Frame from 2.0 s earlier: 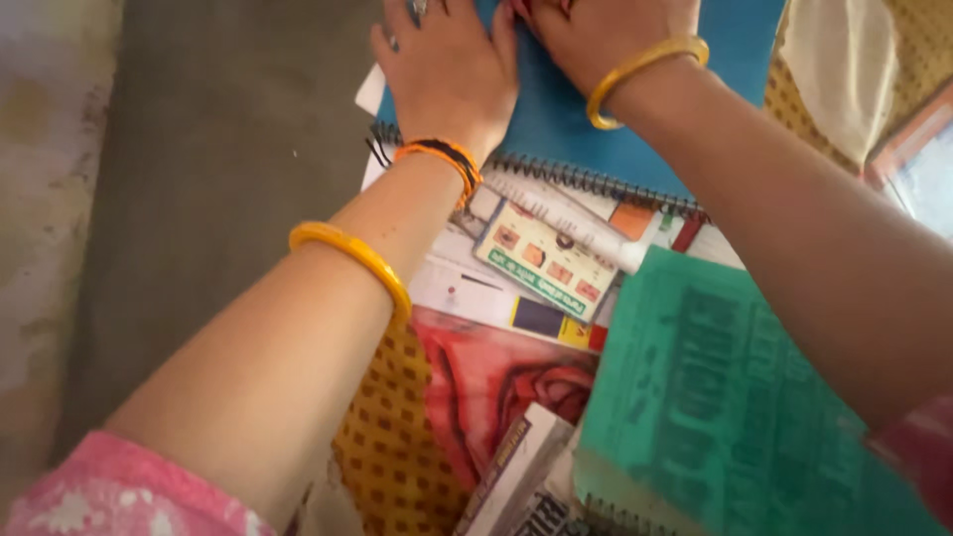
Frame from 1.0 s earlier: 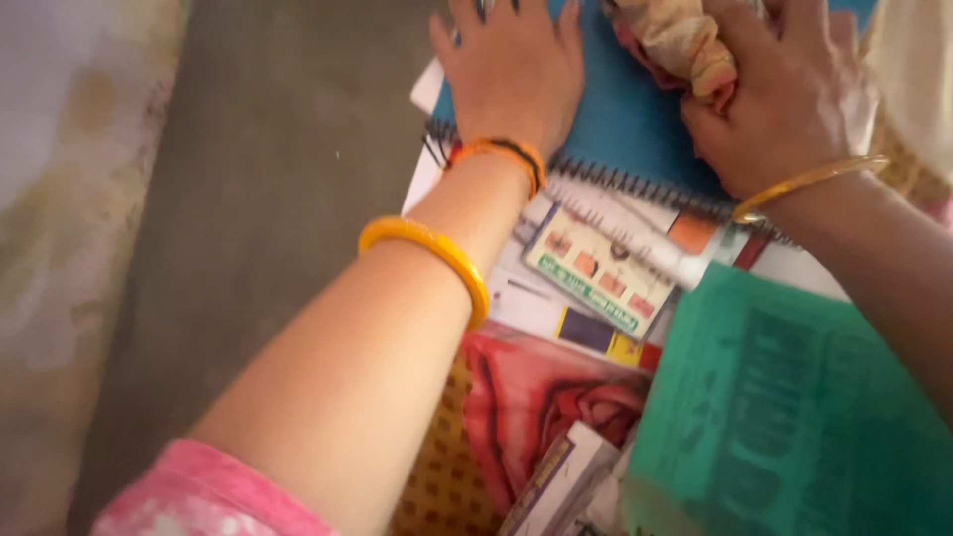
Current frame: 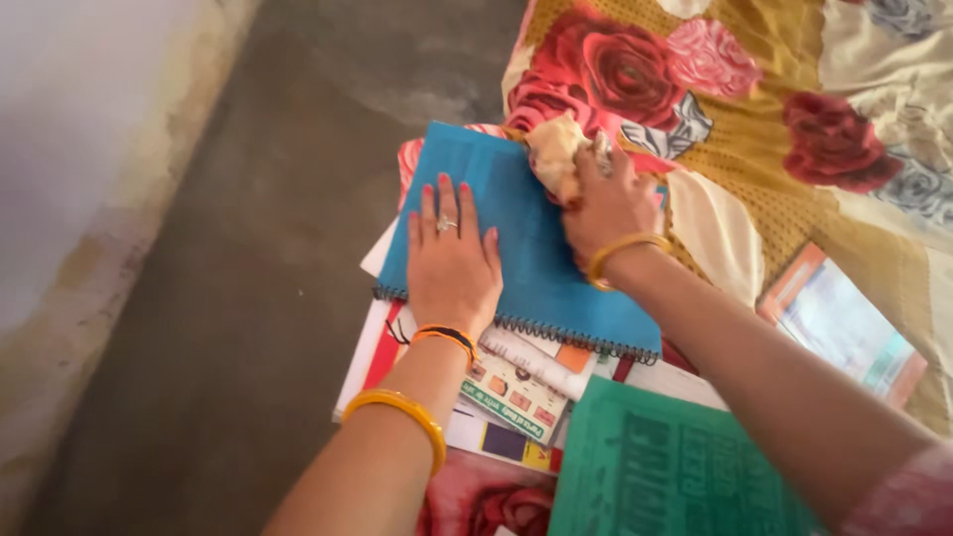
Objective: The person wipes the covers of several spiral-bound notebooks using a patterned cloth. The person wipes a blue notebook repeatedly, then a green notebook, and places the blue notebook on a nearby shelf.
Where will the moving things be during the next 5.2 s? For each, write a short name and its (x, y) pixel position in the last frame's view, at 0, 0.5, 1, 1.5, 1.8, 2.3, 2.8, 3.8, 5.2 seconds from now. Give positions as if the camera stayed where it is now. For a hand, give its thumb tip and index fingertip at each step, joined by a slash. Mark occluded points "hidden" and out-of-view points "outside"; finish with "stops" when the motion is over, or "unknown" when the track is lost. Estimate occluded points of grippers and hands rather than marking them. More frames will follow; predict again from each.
red and beige patterned cloth: (566, 156) (623, 170) (633, 191) (599, 208) (600, 197) (607, 195) (601, 174) (596, 160) (598, 221)
left hand: (492, 225)/(461, 180) (485, 227)/(469, 192) (486, 228)/(470, 191) (486, 228)/(470, 191) (483, 228)/(467, 193) (486, 230)/(470, 194) (487, 231)/(472, 197) (486, 230)/(474, 195) (494, 228)/(481, 191)
right hand: (576, 202)/(580, 152) (608, 196)/(624, 143) (613, 231)/(630, 187) (584, 250)/(601, 198) (616, 239)/(610, 190) (618, 240)/(617, 191) (606, 209)/(609, 157) (604, 202)/(601, 157) (614, 274)/(616, 217)

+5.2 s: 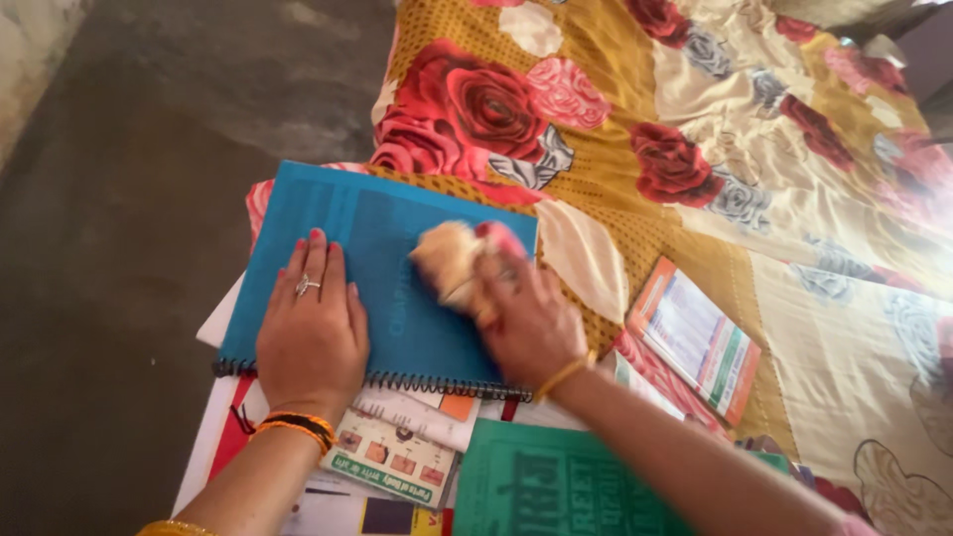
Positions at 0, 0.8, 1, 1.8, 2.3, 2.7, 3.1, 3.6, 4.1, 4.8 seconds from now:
red and beige patterned cloth: (465, 265) (458, 182) (353, 280) (298, 301) (327, 187) (311, 267) (360, 198) (302, 278) (352, 200) (347, 284)
left hand: (352, 285)/(335, 246) (351, 260)/(327, 223) (368, 216)/(258, 165) (357, 284)/(360, 234) (410, 171)/(425, 164) (355, 262)/(373, 213) (449, 180)/(457, 166) (388, 239)/(398, 209) (427, 186)/(442, 170) (455, 252)/(459, 243)
right hand: (486, 316)/(481, 260) (478, 213)/(483, 160) (438, 212)/(461, 158) (444, 291)/(446, 243) (443, 290)/(452, 238) (445, 286)/(453, 236) (445, 284)/(455, 233) (443, 291)/(451, 240) (448, 300)/(461, 249) (448, 288)/(460, 241)

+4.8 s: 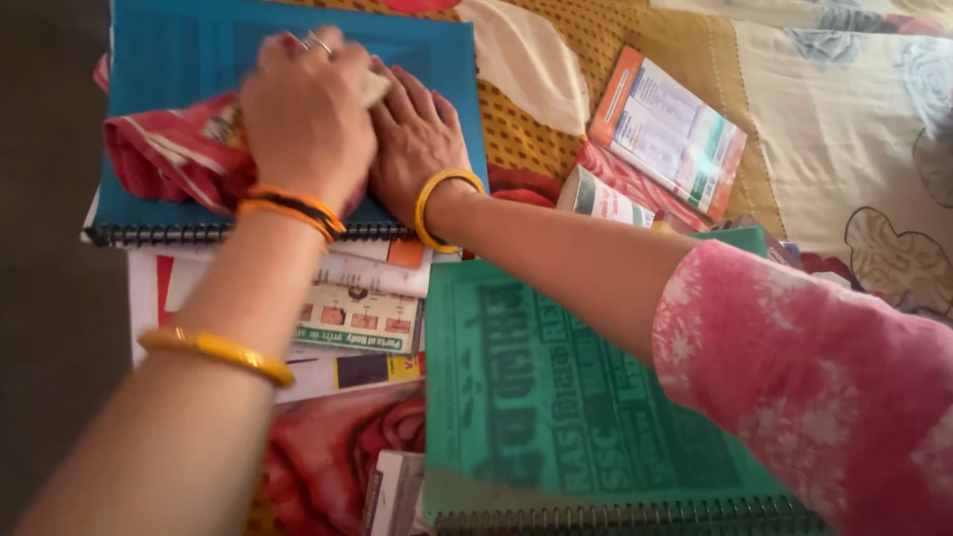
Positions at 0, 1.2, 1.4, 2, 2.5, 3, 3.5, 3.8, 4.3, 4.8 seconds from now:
red and beige patterned cloth: (231, 146) (240, 55) (167, 70) (121, 127) outside outside outside (408, 66) (303, 21) (479, 17)
left hand: (344, 84)/(346, 72) (334, 38)/(342, 31) (229, 55)/(240, 34) (157, 110)/(173, 100) (247, 20)/(268, 9) outside/(32, 30) (286, 42)/(266, 20) (341, 145)/(287, 87) (347, 148)/(295, 98) (347, 141)/(294, 90)
right hand: (362, 137)/(357, 78) (373, 141)/(375, 84) (374, 138)/(376, 80) (369, 137)/(370, 79) (369, 139)/(371, 82) (295, 99)/(334, 34) (293, 42)/outside (428, 159)/(419, 87) (316, 104)/(288, 42) (486, 68)/(492, 22)

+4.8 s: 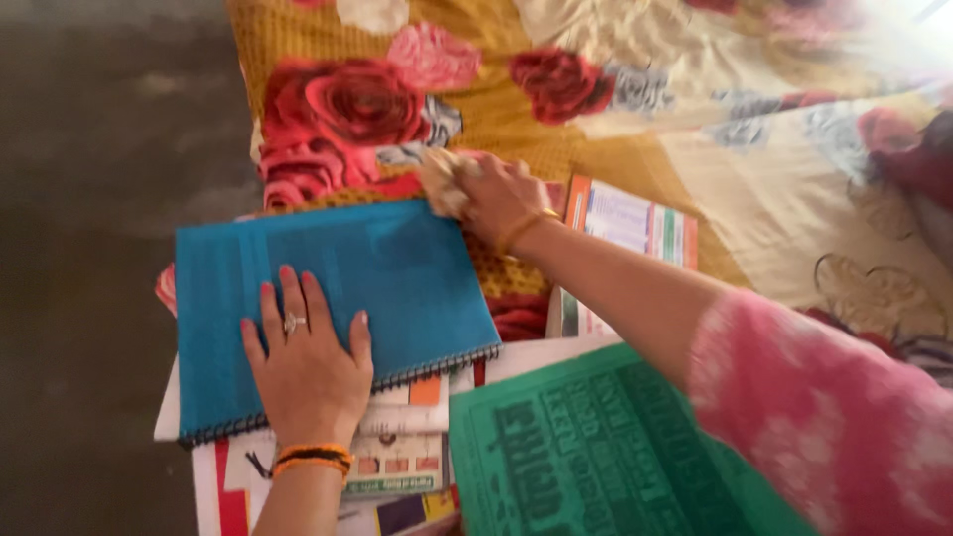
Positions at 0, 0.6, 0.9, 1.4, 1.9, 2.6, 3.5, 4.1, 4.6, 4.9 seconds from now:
blue spiral notebook: (331, 310) (331, 310) (320, 329) outside hidden hidden hidden hidden hidden hidden
red and beige patterned cloth: (454, 182) (662, 332) stops
left hand: (358, 314)/(303, 277) (411, 366)/(364, 312) (381, 410)/(360, 352) outside unknown
right hand: (464, 212)/(462, 173) (492, 377)/(454, 310) (468, 329)/(458, 320) unknown

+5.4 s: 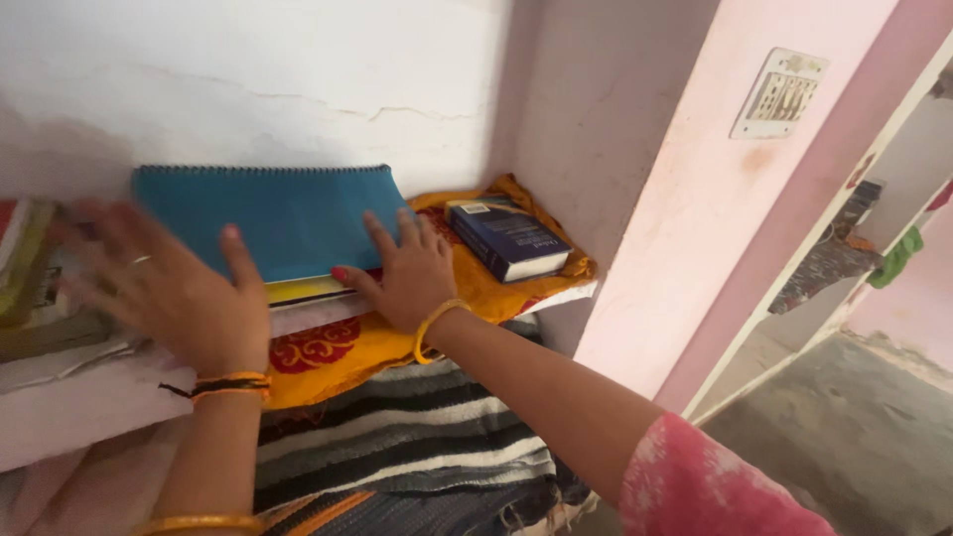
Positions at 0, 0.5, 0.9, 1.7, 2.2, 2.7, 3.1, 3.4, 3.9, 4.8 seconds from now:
left hand: (228, 238)/(128, 203) (273, 240)/(232, 222) (402, 296)/(404, 257) outside outside outside outside outside outside outside
right hand: (342, 275)/(372, 215) (350, 281)/(374, 221) (421, 318)/(414, 256) outside outside outside outside outside outside outside

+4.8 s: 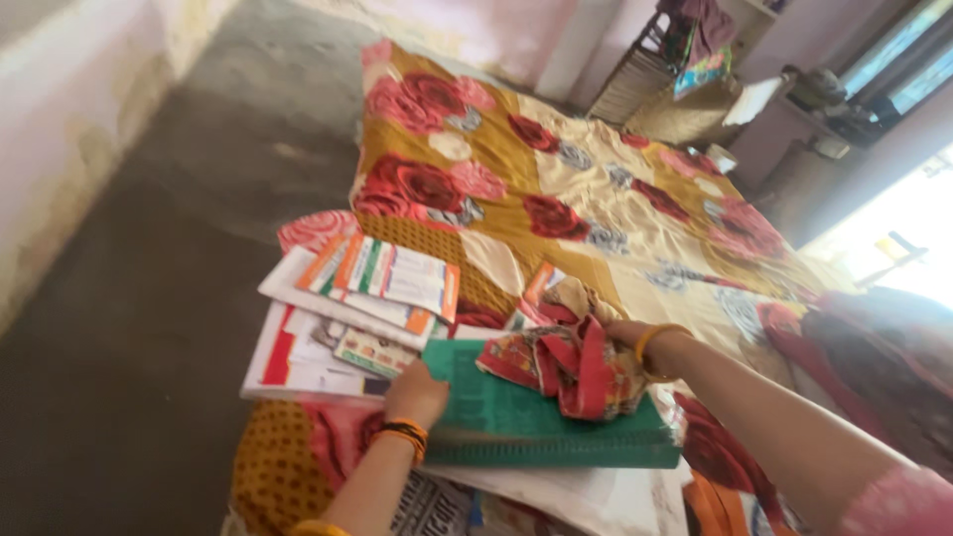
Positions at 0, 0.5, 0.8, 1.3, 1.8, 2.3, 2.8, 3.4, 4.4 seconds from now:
green spiral notebook: (539, 402) (558, 239) (478, 84) (369, 284) (370, 267) (362, 255) stops
red and beige patterned cloth: (569, 357) (579, 175) (536, 55) (415, 267) (393, 223) (259, 285) (315, 272) (290, 262) (191, 381)
left hand: (449, 380)/(429, 375) (453, 218)/(437, 200) (368, 54)/(377, 29) (279, 280)/(268, 254) (257, 292)/(241, 278) (218, 258)/(191, 258) (331, 320)/(338, 296) (327, 295)/(328, 263) (237, 393)/(234, 393)
right hand: (596, 337)/(589, 349) (616, 152)/(607, 161) (593, 43)/(588, 44) (448, 275)/(447, 276) (420, 233)/(412, 201) (277, 266)/(259, 236) (377, 312)/(358, 278) (373, 317)/(354, 286) (394, 301)/(358, 290)

